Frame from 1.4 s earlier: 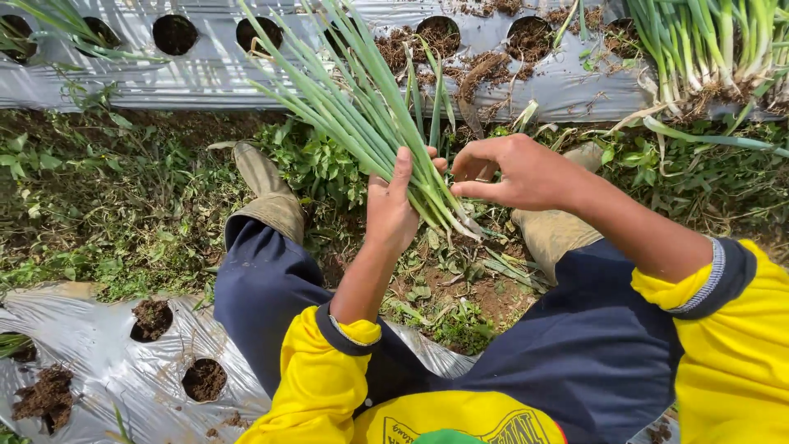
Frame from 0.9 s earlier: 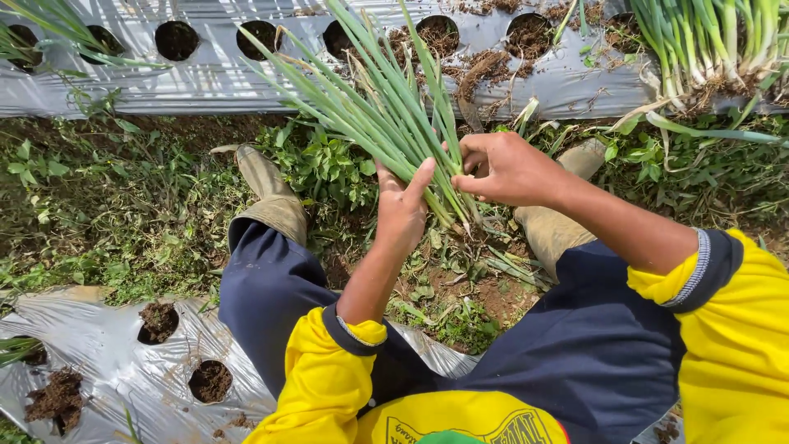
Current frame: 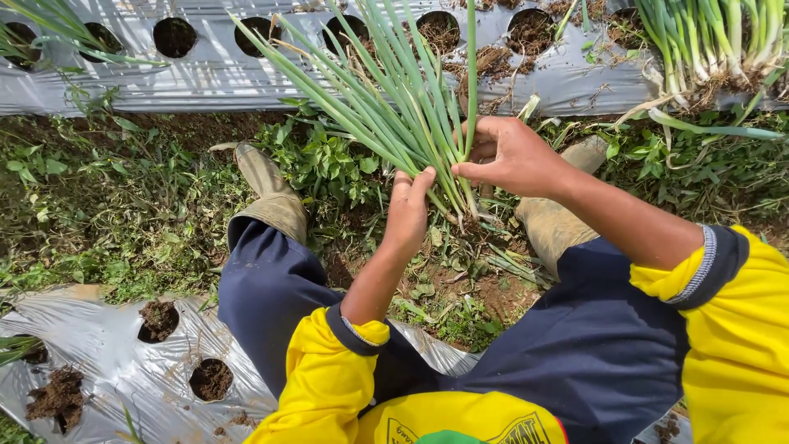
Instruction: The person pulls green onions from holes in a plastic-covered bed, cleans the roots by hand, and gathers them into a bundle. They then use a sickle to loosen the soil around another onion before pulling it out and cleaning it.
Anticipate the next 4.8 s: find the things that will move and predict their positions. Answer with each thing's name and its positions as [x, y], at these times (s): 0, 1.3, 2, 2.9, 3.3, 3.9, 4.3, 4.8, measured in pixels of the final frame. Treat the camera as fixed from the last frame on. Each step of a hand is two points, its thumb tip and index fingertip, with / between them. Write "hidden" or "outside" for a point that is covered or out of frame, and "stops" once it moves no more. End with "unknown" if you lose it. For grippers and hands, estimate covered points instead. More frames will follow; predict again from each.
bunch of green onions: [407, 121] [397, 126] [371, 133] [391, 131] [413, 129] [430, 130] [409, 129] [401, 126]
left hand: [435, 174]/[419, 159] [438, 182]/[415, 165] [423, 165]/[393, 161] [420, 194]/[413, 173] [467, 174]/[439, 166] [445, 178]/[439, 150] [448, 168]/[415, 148] [448, 169]/[421, 146]
right hand: [458, 175]/[452, 150] [451, 180]/[452, 178] [453, 206]/[444, 207] [450, 197]/[458, 166] [454, 172]/[457, 156] [469, 155]/[460, 144] [465, 159]/[471, 139] [455, 171]/[457, 159]

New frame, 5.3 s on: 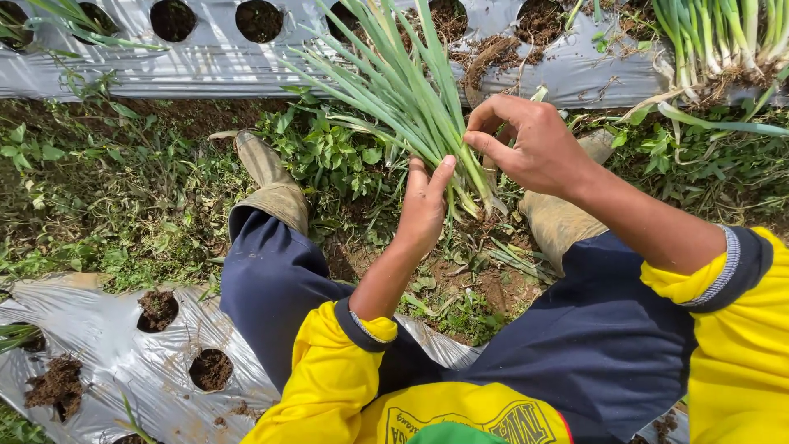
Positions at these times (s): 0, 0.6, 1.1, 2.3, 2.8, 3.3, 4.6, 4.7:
bunch of green onions: [422, 116] [420, 115] [429, 115] [404, 128] [403, 127] [403, 126] [386, 129] [385, 129]
left hand: [457, 155]/[422, 142] [454, 172]/[415, 146] [456, 179]/[451, 154] [458, 204]/[451, 176] [460, 203]/[442, 165] [451, 200]/[451, 183] [432, 176]/[439, 156] [434, 172]/[440, 149]
right hand: [470, 136]/[471, 130] [471, 169]/[449, 164] [468, 152]/[444, 151] [469, 187]/[467, 186] [454, 175]/[455, 162] [457, 177]/[463, 175] [474, 200]/[493, 207] [478, 201]/[496, 208]

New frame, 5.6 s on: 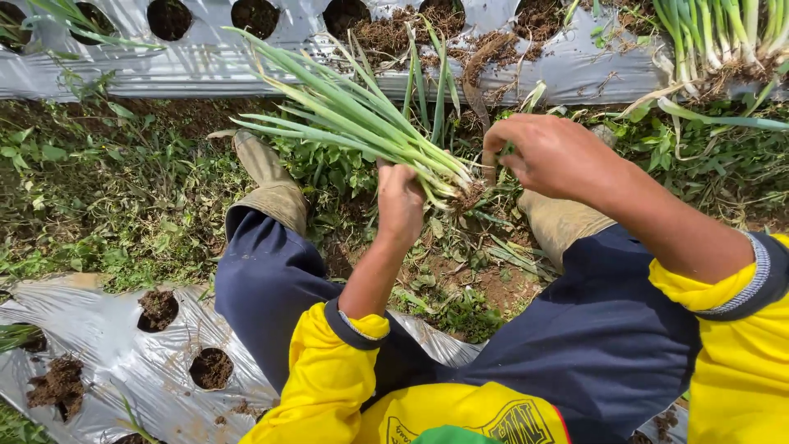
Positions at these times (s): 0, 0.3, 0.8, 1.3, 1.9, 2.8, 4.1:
bunch of green onions: [376, 128] [393, 118] [422, 110] [428, 107] [428, 108] [423, 112] [407, 114]
left hand: [416, 177]/[422, 173] [451, 165]/[406, 141] [435, 154]/[362, 118] [465, 181]/[449, 149] [453, 186]/[419, 151] [463, 189]/[432, 138] [448, 194]/[430, 156]
right hand: [498, 160]/[494, 155] [467, 172]/[462, 146] [476, 167]/[476, 126] [457, 165]/[476, 112] [462, 164]/[469, 105] [458, 158]/[458, 148] [463, 182]/[453, 171]

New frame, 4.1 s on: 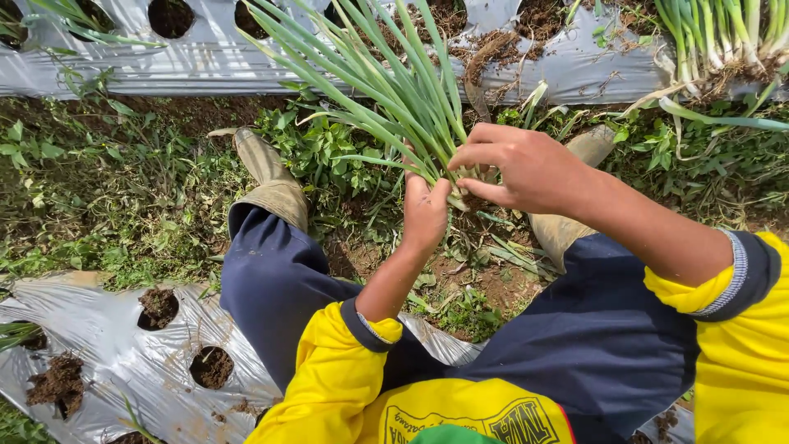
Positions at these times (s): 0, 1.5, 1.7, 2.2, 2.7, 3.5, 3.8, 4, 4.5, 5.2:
bunch of green onions: [409, 111] [445, 118] [449, 116] [444, 124] [438, 121] [382, 125] [376, 123] [375, 126] [360, 130] [428, 125]
yellowish onion leaf: hidden hidden hidden hidden hidden [502, 185] [512, 208] [521, 200] [498, 138] hidden
left hand: [449, 191]/[431, 154] [474, 183]/[449, 151] [466, 184]/[444, 152] [448, 180]/[453, 192] [458, 187]/[449, 175] [410, 152]/[428, 158] [400, 158]/[407, 159] [402, 159]/[404, 161] [382, 160]/[392, 164] [444, 164]/[429, 167]
right hand: [465, 179]/[455, 168] [469, 144]/[477, 145] [472, 141]/[481, 141] [473, 138]/[499, 107] [469, 165]/[467, 160] [479, 215]/[489, 217] [490, 236]/[502, 232] [498, 238]/[510, 231] [488, 192]/[478, 197] [490, 145]/[490, 144]

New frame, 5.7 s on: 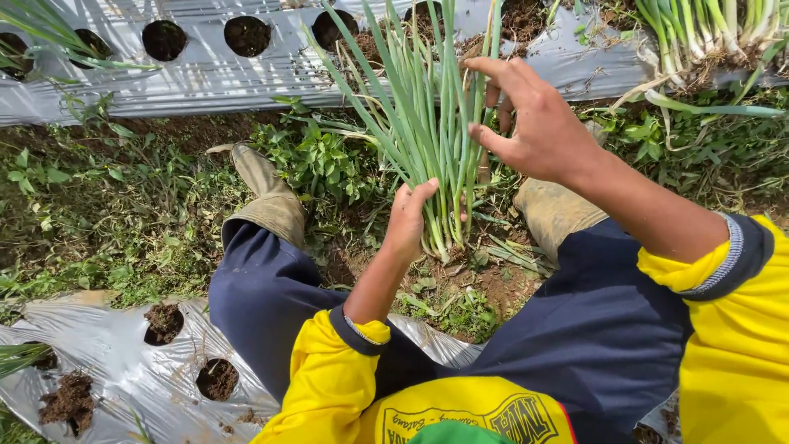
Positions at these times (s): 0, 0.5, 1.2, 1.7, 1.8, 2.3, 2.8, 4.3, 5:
bunch of green onions: [434, 138] [437, 148] [448, 151] [442, 146] [449, 152] [445, 150] [445, 151] [474, 179] [476, 184]
left hand: [436, 183]/[433, 185] [439, 195]/[436, 196] [468, 208]/[450, 192] [469, 199]/[459, 193] [472, 209]/[468, 211] [470, 211]/[466, 217] [469, 211]/[469, 209] [465, 234]/[438, 209] [472, 241]/[442, 217]
right hand: [471, 129]/[467, 64] [485, 142]/[476, 110] [493, 122]/[509, 137] [480, 123]/[489, 136] [502, 100]/[500, 116] [520, 94]/[517, 67] [499, 132]/[494, 124] [476, 155]/[477, 152] [479, 104]/[485, 122]

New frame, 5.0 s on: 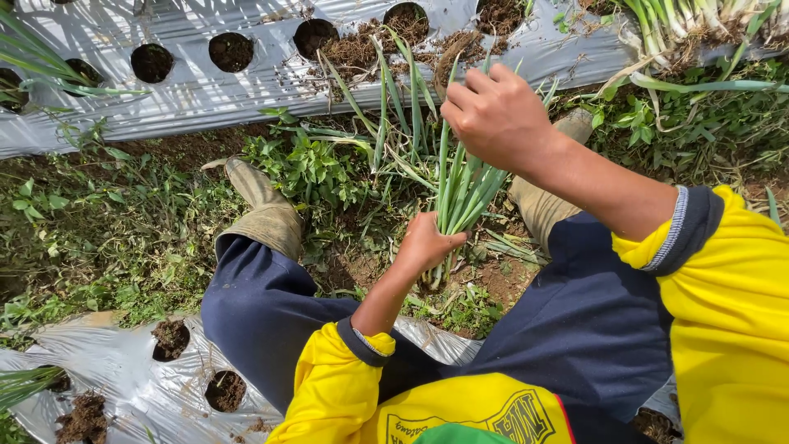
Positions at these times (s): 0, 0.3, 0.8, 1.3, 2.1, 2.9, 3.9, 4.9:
bunch of green onions: [465, 180] [464, 170] [470, 178] [474, 179] [465, 170] [478, 173] [462, 173] [450, 165]
left hand: [467, 237]/[436, 215] [466, 231]/[443, 219] [469, 240]/[440, 215] [468, 242]/[442, 214] [470, 234]/[452, 222] [466, 242]/[458, 232] [470, 233]/[443, 227] [469, 229]/[437, 213]
right hand: [459, 100]/[468, 117] [506, 55]/[517, 47] [469, 94]/[460, 84] [487, 74]/[501, 99] [512, 36]/[536, 31] [530, 104]/[518, 120] [485, 112]/[477, 102] [491, 62]/[498, 45]

